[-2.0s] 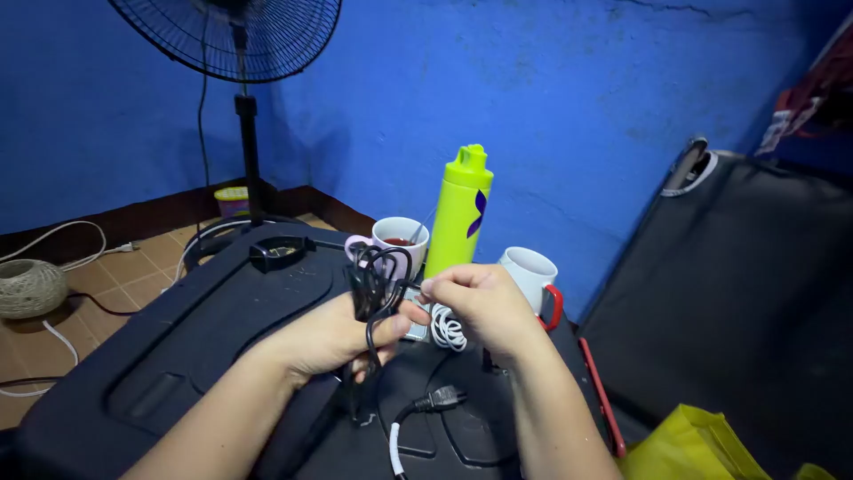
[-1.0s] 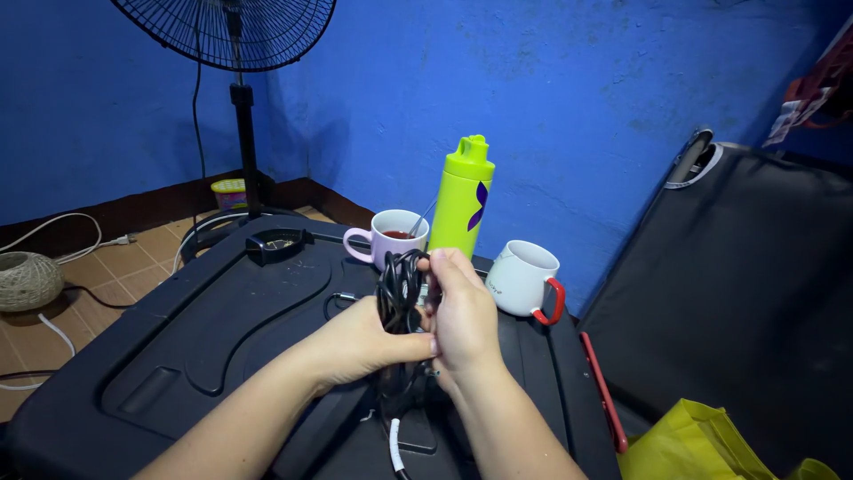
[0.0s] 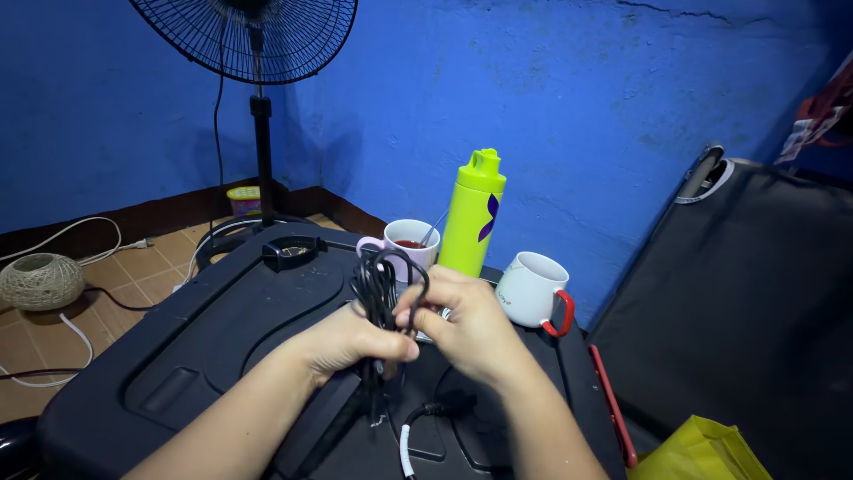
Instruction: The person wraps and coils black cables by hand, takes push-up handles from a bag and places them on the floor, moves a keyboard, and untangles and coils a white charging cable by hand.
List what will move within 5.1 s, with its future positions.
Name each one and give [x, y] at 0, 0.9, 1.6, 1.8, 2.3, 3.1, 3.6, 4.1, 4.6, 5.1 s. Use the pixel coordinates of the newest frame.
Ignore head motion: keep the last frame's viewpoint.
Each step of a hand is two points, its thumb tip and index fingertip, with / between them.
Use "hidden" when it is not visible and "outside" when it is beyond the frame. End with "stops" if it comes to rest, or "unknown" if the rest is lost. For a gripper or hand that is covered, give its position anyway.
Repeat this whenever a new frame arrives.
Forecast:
black power adapter with bundled cable: [371, 336] [341, 340] [368, 265] [386, 274] [428, 346] [351, 299] [361, 346] [364, 343] [375, 347] [274, 279]
left hand: [409, 352]/[401, 331] [380, 294]/[387, 302] [377, 307]/[363, 310] [368, 314]/[346, 298] [404, 401]/[383, 357] [430, 267]/[393, 280] [412, 258]/[401, 316] [394, 262]/[412, 288] [385, 309]/[395, 318] [278, 230]/[291, 233]
right hand: [413, 318]/[405, 315] [440, 277]/[433, 254] [408, 301]/[391, 284] [408, 308]/[386, 289] [427, 282]/[428, 272] [412, 294]/[417, 295] [396, 317]/[394, 313] [397, 318]/[391, 317] [393, 314]/[382, 319] [424, 287]/[415, 285]

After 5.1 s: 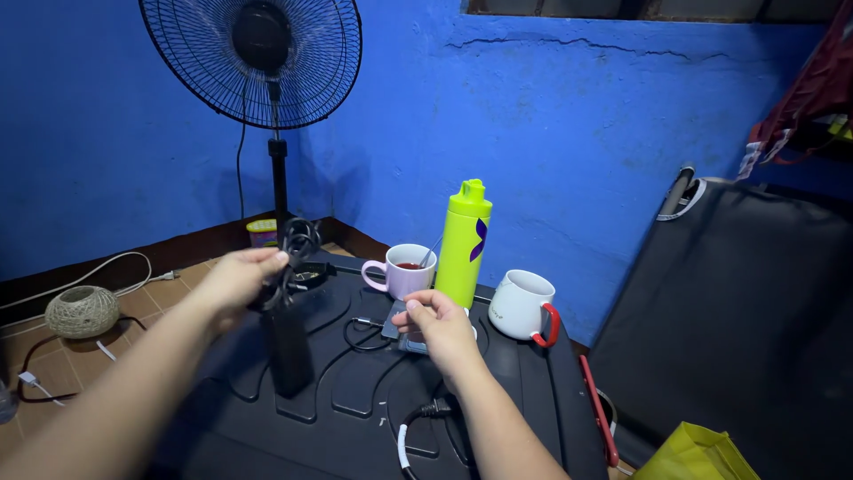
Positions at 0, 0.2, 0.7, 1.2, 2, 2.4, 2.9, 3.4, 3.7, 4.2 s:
black power adapter with bundled cable: [283, 300] [286, 280] [349, 311] [363, 316] [305, 336] [321, 346] [316, 316] [316, 268] [340, 281] [330, 306]
left hand: [286, 257]/[297, 260] [281, 230]/[290, 236] [307, 287]/[317, 294] [338, 314]/[342, 295] [261, 302]/[241, 302] [279, 313]/[257, 262] [322, 339]/[312, 300] [330, 276]/[293, 278] [353, 290]/[322, 283] [329, 340]/[297, 316]
right hand: [412, 302]/[405, 301] [408, 312]/[403, 309] [395, 305]/[378, 317] [379, 321]/[378, 300] [346, 389]/[351, 340] [360, 383]/[362, 342] [381, 337]/[390, 298] [393, 321]/[396, 299] [393, 323]/[397, 302] [407, 314]/[410, 297]

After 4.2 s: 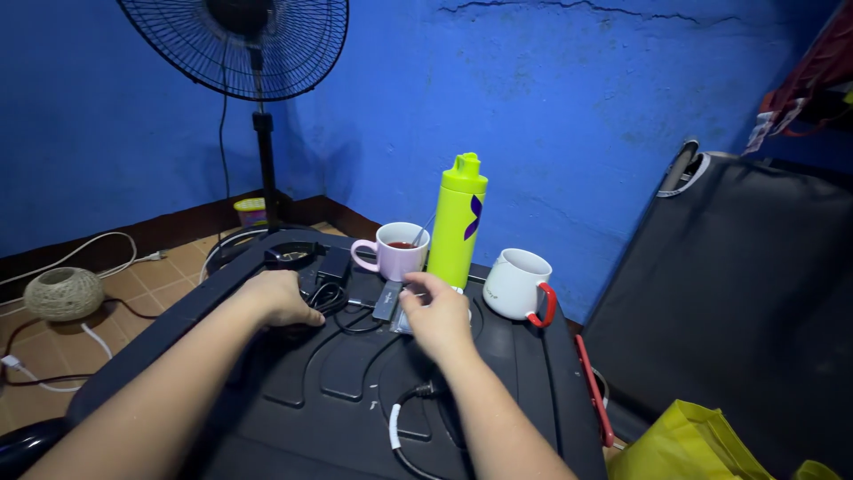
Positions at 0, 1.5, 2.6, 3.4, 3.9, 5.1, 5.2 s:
black power adapter with bundled cable: [323, 287] [296, 313] stops
black power cord with white label: [399, 427] [397, 417] [402, 297] [438, 318] [400, 309] [398, 336] [401, 337]
left hand: [322, 322]/[289, 297] [429, 360]/[411, 353] [366, 263]/[372, 274] [427, 310]/[433, 337] [422, 328]/[410, 309] [412, 312]/[419, 330] [406, 312]/[415, 343]
right hand: [403, 295]/[406, 277] [441, 274]/[434, 267] [401, 276]/[386, 294] [467, 257]/[450, 267] [422, 266]/[394, 257] [412, 285]/[397, 278] [410, 285]/[395, 278]

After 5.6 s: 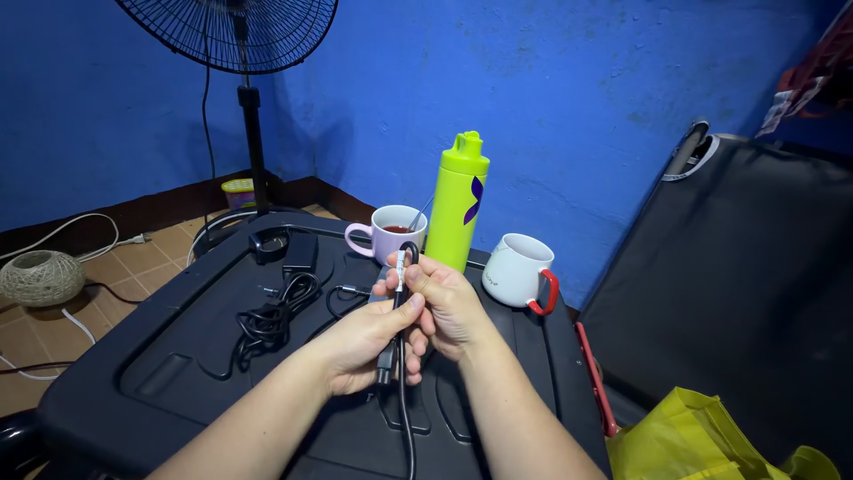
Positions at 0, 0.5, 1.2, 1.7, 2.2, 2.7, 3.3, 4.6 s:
black power cord with white label: [400, 323] [318, 273] [369, 281] [404, 309] [401, 327] [395, 330] [402, 344] [368, 255]
left hand: [414, 298]/[421, 330] [271, 217]/[319, 217] [348, 244]/[342, 273] [440, 317]/[425, 328] [423, 366]/[414, 358] [413, 363]/[424, 367] [431, 349]/[433, 348] [301, 226]/[324, 243]
right hand: [412, 263]/[392, 260] [383, 281]/[343, 346] [438, 252]/[421, 255] [447, 233]/[440, 246] [416, 245]/[423, 247] [406, 247]/[411, 257] [385, 254]/[398, 287] [488, 237]/[464, 244]

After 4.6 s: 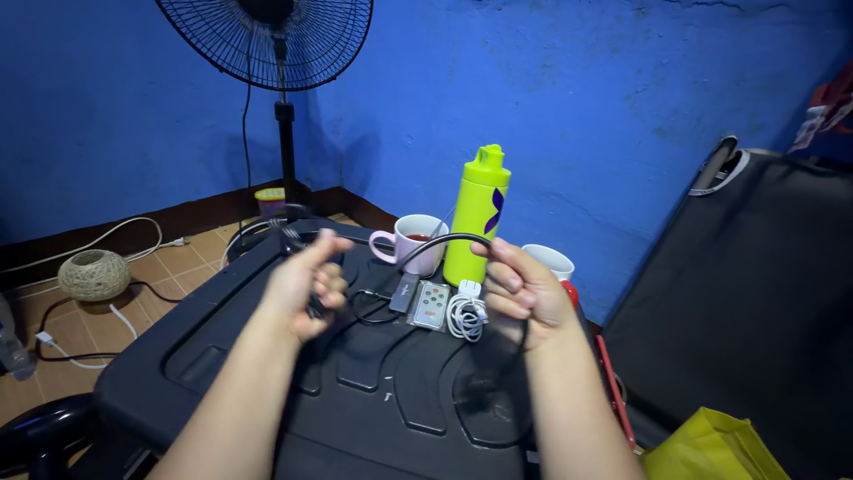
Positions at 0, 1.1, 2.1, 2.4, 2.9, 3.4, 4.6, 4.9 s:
black power cord with white label: [386, 260] [422, 328] [381, 292] [368, 285] [373, 278] [376, 278] [361, 320] [361, 314]
left hand: [325, 231]/[346, 247] [436, 350]/[439, 353] [419, 300]/[418, 298] [403, 291]/[412, 290] [407, 287]/[416, 281] [408, 277]/[410, 293] [356, 267]/[368, 259] [362, 246]/[358, 257]
right hand: [501, 245]/[477, 250] [442, 246]/[446, 257] [404, 270]/[392, 258] [407, 255]/[394, 243] [380, 339]/[375, 307] [366, 334]/[372, 276] [356, 376]/[367, 379] [355, 361]/[349, 357]

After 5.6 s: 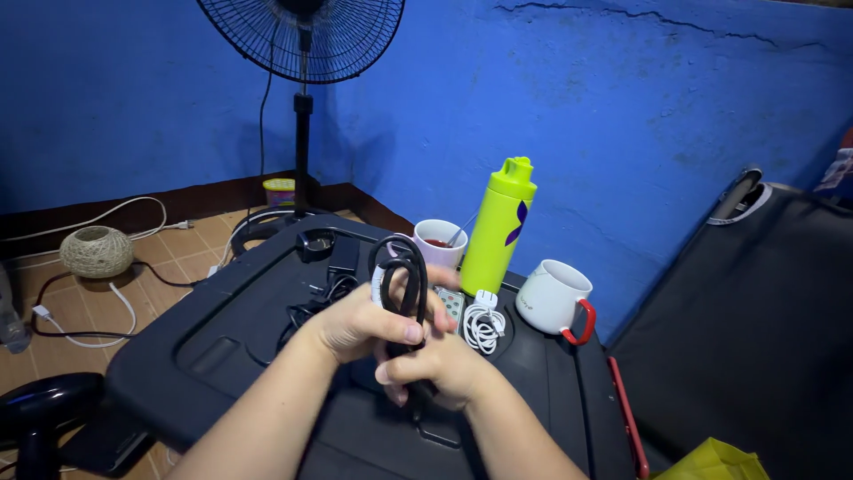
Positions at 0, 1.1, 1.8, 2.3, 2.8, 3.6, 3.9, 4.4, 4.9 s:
black power cord with white label: [404, 309] [379, 321] [422, 313] [561, 353] [602, 461] [596, 454] outside [715, 469] [671, 437]
yellow tote bag: [709, 464] [709, 464] [709, 464] [709, 464] [709, 464] [709, 464] [709, 464] [709, 464] outside
left hand: [415, 332]/[445, 291] [387, 287]/[410, 252] [444, 283]/[442, 275] [616, 405]/[604, 368] outside/[641, 463] [605, 479]/[632, 438] outside [772, 473]/outside [714, 441]/[705, 453]
right hand: [385, 375]/[389, 358] [369, 367]/[372, 359] [409, 369]/[415, 370] [516, 393]/[535, 368] [518, 422]/[535, 389] [583, 422]/[551, 389] [617, 455]/[615, 431] outside outside

